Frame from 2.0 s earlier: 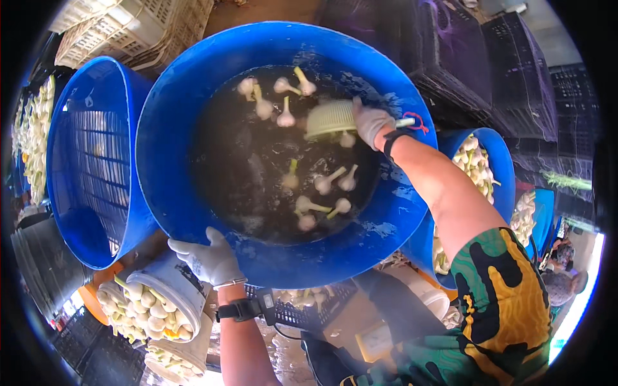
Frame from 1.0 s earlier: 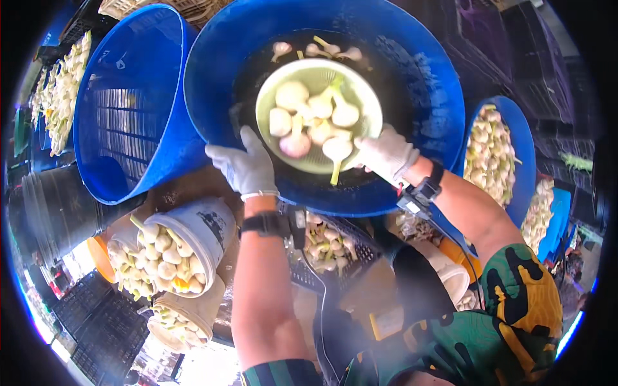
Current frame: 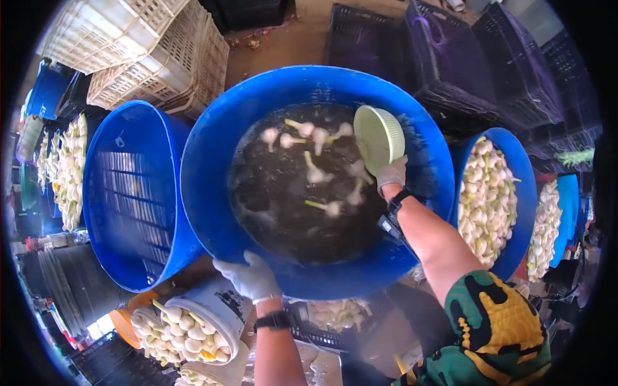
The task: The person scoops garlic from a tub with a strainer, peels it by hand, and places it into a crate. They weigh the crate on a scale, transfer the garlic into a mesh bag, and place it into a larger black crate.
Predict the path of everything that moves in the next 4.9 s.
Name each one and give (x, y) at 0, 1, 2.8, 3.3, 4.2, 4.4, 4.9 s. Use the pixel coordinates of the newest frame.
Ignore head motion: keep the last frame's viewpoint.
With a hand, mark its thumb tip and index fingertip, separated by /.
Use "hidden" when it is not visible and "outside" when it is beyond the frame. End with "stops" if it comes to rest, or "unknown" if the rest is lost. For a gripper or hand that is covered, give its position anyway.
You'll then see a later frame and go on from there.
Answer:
pale green plastic strainer: (378, 140) (282, 178) (325, 222) (286, 230) (288, 153) (264, 197) (307, 215)
scoop of garlic bulbs: (307, 137) (263, 170) hidden hidden hidden hidden hidden
scoop of garlic bulbs: hidden hidden (329, 212) (272, 238) (289, 150) (266, 192) (299, 213)
left hand: (250, 247)/(218, 253) (230, 251)/(210, 257) (237, 276)/(218, 282) (241, 275)/(222, 280) (245, 277)/(224, 280) (239, 281)/(219, 284) (236, 257)/(221, 262)
right hand: (388, 155)/(402, 152) (316, 207)/(314, 207) (348, 236)/(347, 237) (309, 237)/(309, 241) (303, 176)/(305, 177) (291, 212)/(294, 208) (347, 241)/(345, 245)

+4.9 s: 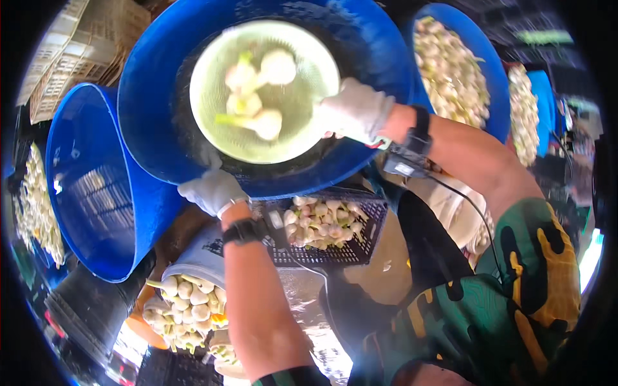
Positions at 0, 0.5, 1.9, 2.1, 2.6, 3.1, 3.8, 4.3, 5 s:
pale green plastic strainer: (265, 92) (332, 231) (441, 112) (450, 105) (487, 104) (390, 212) (485, 112) (443, 106) (498, 125)
heap of garlic bulbs: hidden hidden (439, 100) (451, 96) (500, 102) (358, 243) hidden hidden hidden
heap of garlic bulbs: hidden hidden hidden hidden hidden hidden hidden (387, 113) (501, 103)
left hand: (204, 172)/(191, 186) (265, 256)/(264, 246) (433, 76)/(426, 70) (447, 76)/(435, 67) (504, 81)/(496, 64) (303, 249)/(320, 237) (456, 112)/(446, 99) (435, 84)/(420, 84) (536, 129)/(535, 103)
right hand: (318, 108)/(318, 118) (373, 230)/(376, 210) (449, 130)/(447, 128) (459, 125)/(457, 124) (488, 139)/(484, 138) (398, 245)/(423, 219) (493, 135)/(502, 135) (443, 136)/(442, 135) (503, 155)/(496, 155)

